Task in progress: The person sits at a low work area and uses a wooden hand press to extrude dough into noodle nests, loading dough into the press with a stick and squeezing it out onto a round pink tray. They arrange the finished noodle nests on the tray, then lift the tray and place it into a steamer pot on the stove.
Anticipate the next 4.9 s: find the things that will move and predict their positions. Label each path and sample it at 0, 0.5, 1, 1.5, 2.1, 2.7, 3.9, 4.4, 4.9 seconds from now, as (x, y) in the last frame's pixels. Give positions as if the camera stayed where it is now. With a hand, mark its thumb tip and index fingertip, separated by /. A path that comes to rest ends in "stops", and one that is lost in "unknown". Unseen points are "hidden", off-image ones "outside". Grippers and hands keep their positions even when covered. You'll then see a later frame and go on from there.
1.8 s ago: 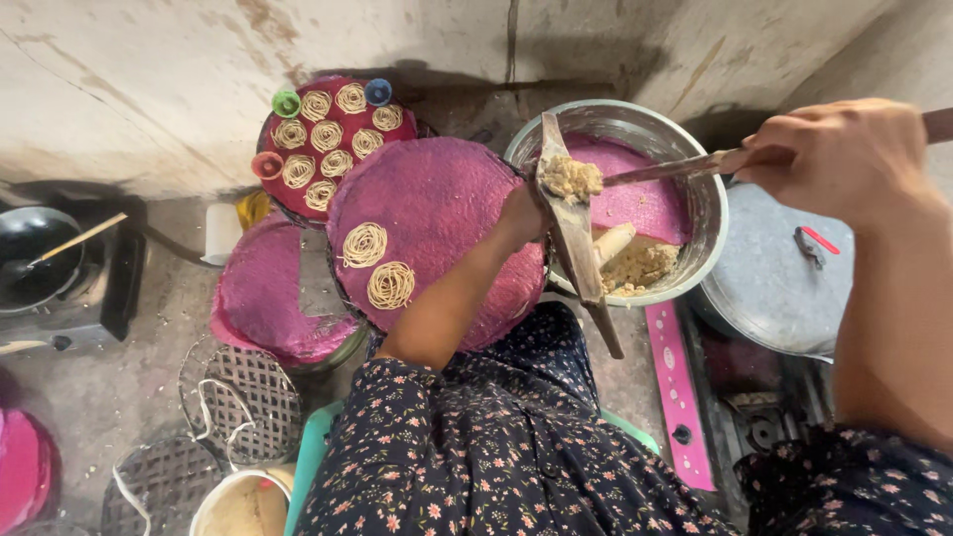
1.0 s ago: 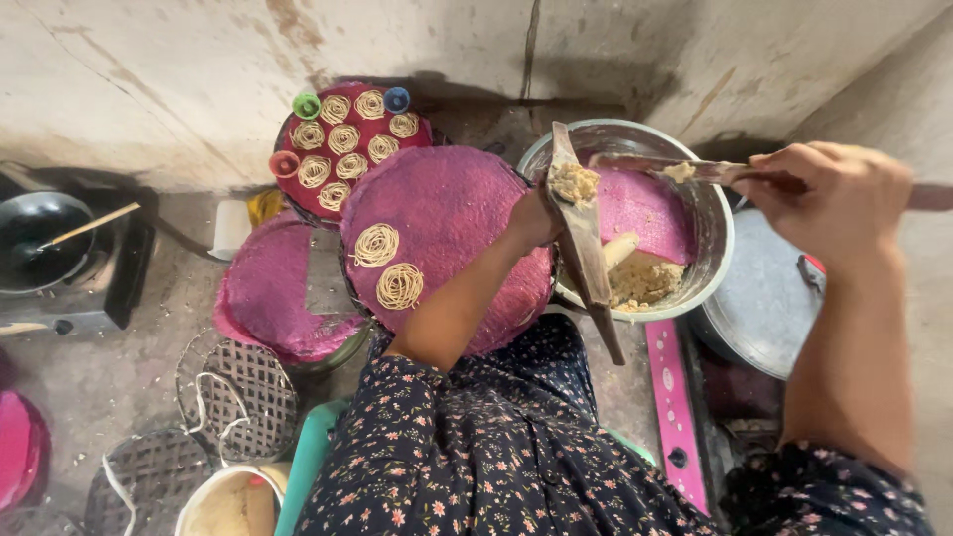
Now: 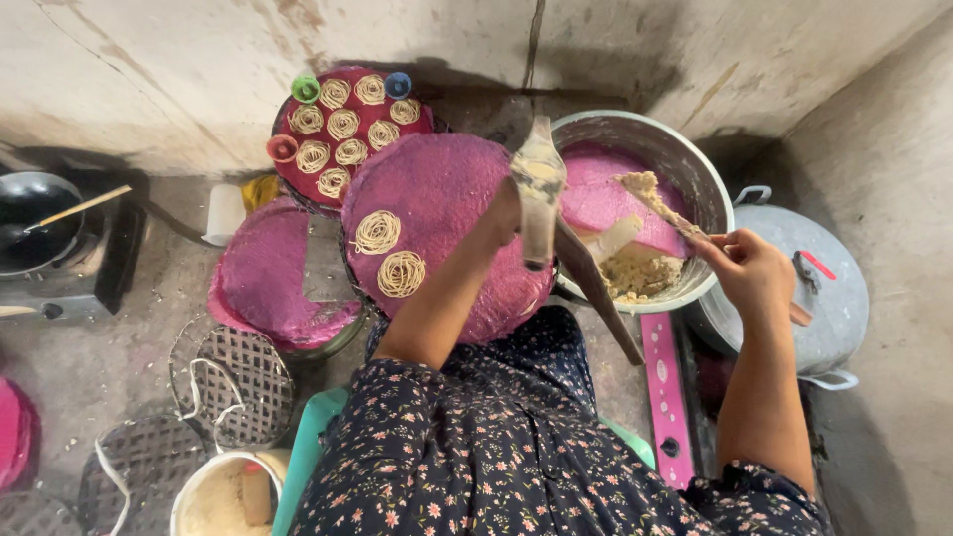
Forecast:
wooden press half with metal barrel: (538, 171) (441, 175) (475, 216) (505, 240) (540, 285) (537, 283) (528, 280) (534, 271) (539, 242)
wooden press plunger: (584, 268) (550, 276) (570, 202) (530, 222) (617, 247) (572, 265) (577, 286) (584, 278) (583, 243)
flat wooden stick: (715, 250) (637, 291) stops
left hand: (562, 182)/(563, 174) (487, 214)/(496, 164) (486, 240)/(493, 184) (509, 263)/(503, 235) (480, 181)/(521, 101) (426, 144)/(460, 161) (447, 163)/(496, 170) (535, 260)/(540, 276) (469, 183)/(508, 183)
right hand: (698, 250)/(713, 251) (600, 268)/(524, 256) (535, 255)/(580, 147) (517, 296)/(549, 194) (674, 318)/(573, 316) (629, 306)/(605, 317) (635, 362)/(616, 328) (623, 349)/(611, 318) (623, 320)/(607, 305)

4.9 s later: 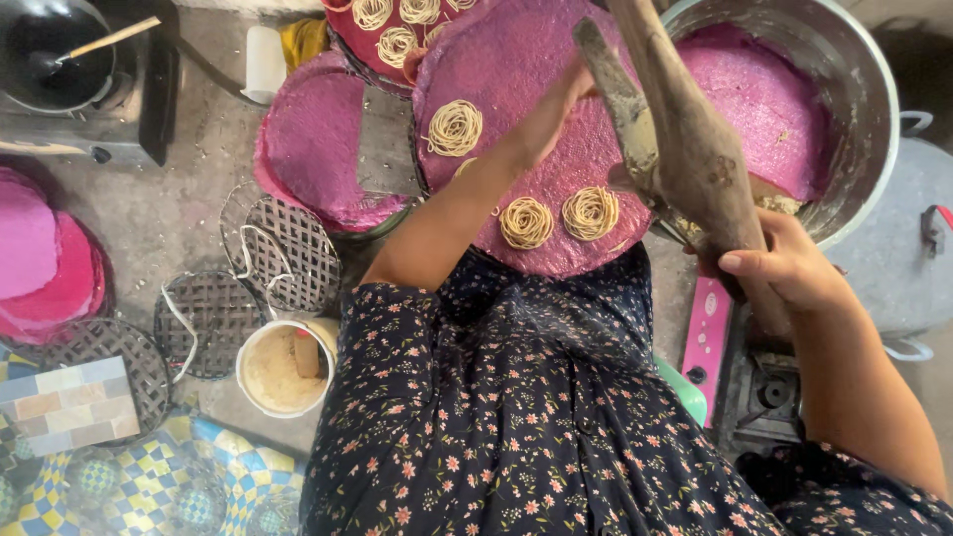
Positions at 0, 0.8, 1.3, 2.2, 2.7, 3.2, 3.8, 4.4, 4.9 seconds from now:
wooden press half with metal barrel: (643, 152) (599, 147) (589, 142) (595, 159) (641, 127) (555, 129) (552, 90) (521, 72) (546, 106)
wooden press plunger: (700, 161) (648, 136) (636, 137) (628, 155) (680, 123) (594, 99) (574, 70) (536, 56) (565, 98)
left hand: (576, 62)/(620, 67) outside outside (585, 132)/(600, 134) (570, 149)/(562, 150) outside outside outside outside
right hand: (728, 262)/(704, 238) (700, 200)/(678, 195) (691, 213)/(683, 194) (672, 232)/(666, 204) (704, 205)/(696, 188) (665, 163)/(627, 193) (635, 111)/(635, 135) (600, 116)/(607, 92) (620, 153)/(622, 137)

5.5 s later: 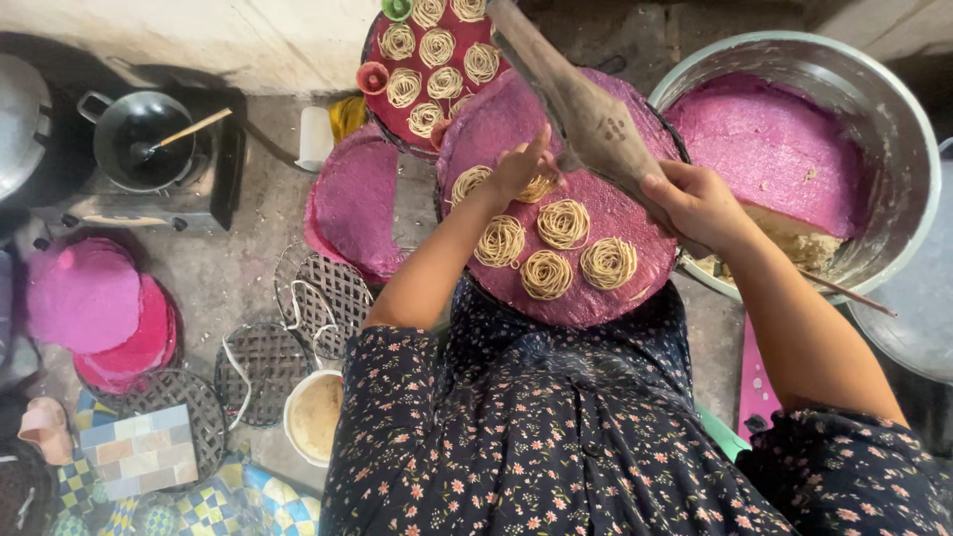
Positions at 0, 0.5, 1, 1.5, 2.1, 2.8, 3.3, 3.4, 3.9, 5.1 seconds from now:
wooden press half with metal barrel: (578, 137) (640, 128) (695, 236) (742, 270) (667, 210) (604, 234) (621, 242) (620, 243) (627, 246) (640, 233)
wooden press plunger: (599, 128) (669, 112) (730, 180) (869, 286) (847, 249) (700, 254) (698, 270) (696, 273) (706, 276) (693, 282)
flat wooden stick: (841, 290) (841, 290) (841, 290) hidden hidden (853, 258) (859, 248) (843, 244) (811, 240) (857, 274)
left hand: (569, 131)/(570, 128) (561, 141)/(557, 66) (694, 242)/(687, 225) (712, 281)/(698, 270) (718, 252)/(731, 214) (647, 260)/(654, 217) (656, 272)/(668, 231) (654, 269)/(665, 230) (664, 267)/(675, 233) (664, 261)/(669, 217)
right hand: (648, 179)/(640, 190) (701, 174)/(681, 192) (703, 200)/(725, 167) (846, 272)/(893, 210) (933, 285)/(930, 262) (834, 257)/(830, 262) (831, 244)/(830, 251) (811, 240)/(813, 249) (773, 237)/(780, 246) (834, 284)/(842, 280)

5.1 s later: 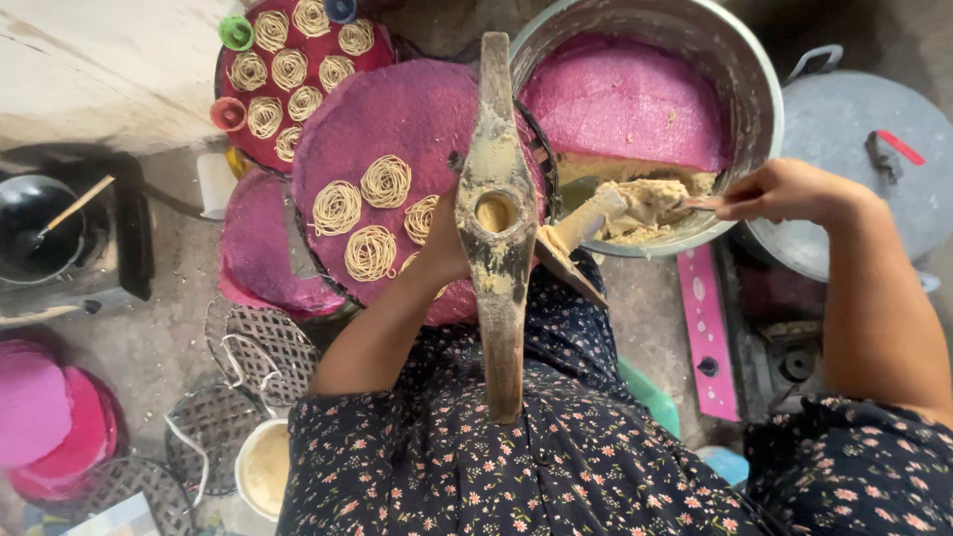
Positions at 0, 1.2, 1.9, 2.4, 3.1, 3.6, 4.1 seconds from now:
wooden press half with metal barrel: (496, 213) (605, 163) (606, 155) (588, 141) (596, 142) (616, 160) (599, 143)
wooden press plunger: (558, 250) (595, 217) (599, 220) (592, 225) (591, 224) (600, 246) (600, 229)
flat wooden stick: (737, 201) (759, 107) (810, 70) (814, 86) (817, 51) (778, 88) (827, 84)
left hand: (525, 235)/(520, 190) (592, 168)/(587, 157) (593, 161)/(591, 149) (584, 148)/(578, 136) (586, 159)/(582, 150) (599, 169)/(596, 160) (594, 148)/(585, 136)
right hand: (717, 216)/(728, 210) (663, 156)/(652, 147) (717, 106)/(730, 98) (781, 94)/(805, 75) (771, 61)/(798, 54) (654, 146)/(678, 140) (788, 99)/(817, 81)

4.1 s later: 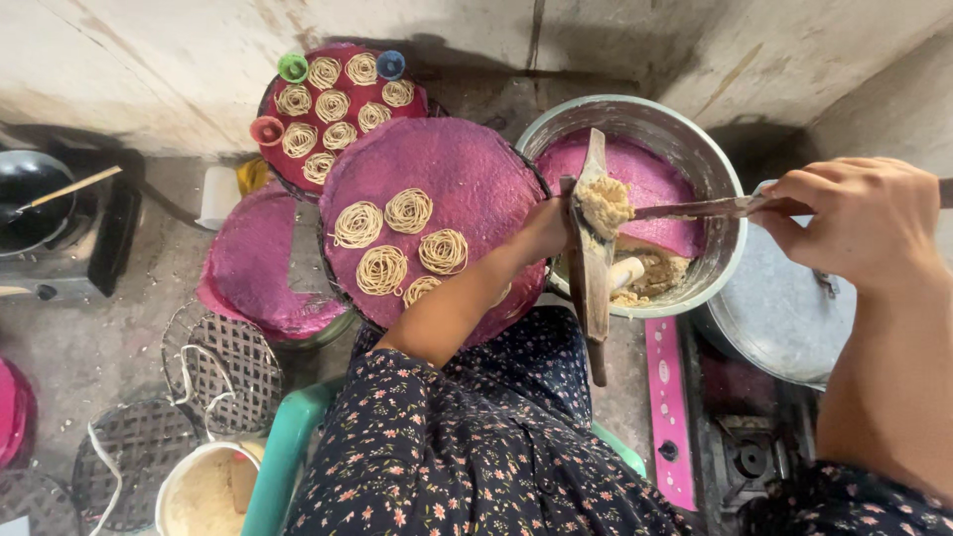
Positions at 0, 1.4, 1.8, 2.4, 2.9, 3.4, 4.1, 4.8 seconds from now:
wooden press half with metal barrel: (594, 223) (595, 214) (609, 216) (607, 217) (497, 168) (459, 251) (379, 302) hidden
wooden press plunger: (585, 298) (601, 297) (598, 289) (592, 290) (583, 274) (586, 229) (424, 299) (243, 359)
flat wooden stick: (782, 203) (728, 257) (692, 276) (686, 277) hidden hidden (613, 300) (613, 300)
round tray with pink liner: (433, 231) (433, 231) (433, 231) (433, 231) (433, 231) (433, 231) (433, 231) (455, 229)
left hand: (589, 226)/(582, 216) (585, 216)/(582, 207) (605, 221)/(593, 209) (597, 211)/(590, 203) (545, 211)/(555, 174) (475, 266)/(480, 216) (407, 330)/(390, 275) (285, 341)/(262, 289)
right hand: (753, 209)/(774, 199) (710, 255)/(723, 254) (671, 268)/(688, 264) (666, 269)/(681, 266) (667, 275)/(608, 266) (564, 281)/(592, 199) (473, 322)/(477, 222) (548, 301)/(548, 305)

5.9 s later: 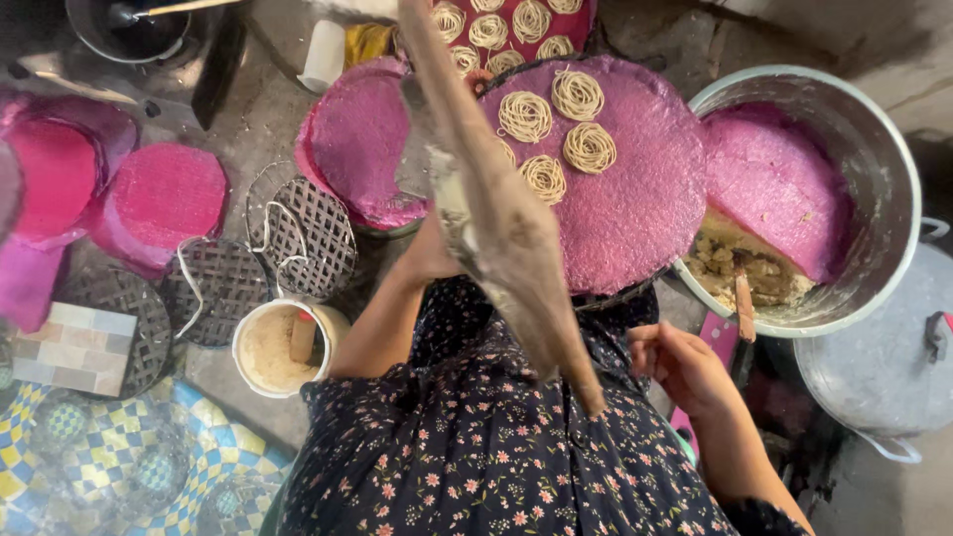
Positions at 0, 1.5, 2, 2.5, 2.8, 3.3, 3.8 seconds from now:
wooden press half with metal barrel: (459, 201) (620, 262) (629, 267) (611, 272) (617, 262) (632, 242) (640, 223)
wooden press plunger: (509, 231) (687, 256) (699, 276) (679, 287) (686, 286) (692, 273) (710, 243)
left hand: (494, 263)/(494, 188) (557, 67)/(596, 94) (546, 69)/(582, 101) (524, 85)/(565, 123) (635, 200)/(656, 187) (591, 232)/(579, 244) (582, 22)/(683, 58)
right hand: (667, 319)/(626, 321) (733, 334)/(677, 294) (742, 361)/(697, 310) (720, 376)/(684, 314) (706, 386)/(682, 313) (704, 367)/(687, 301) (725, 336)/(683, 297)

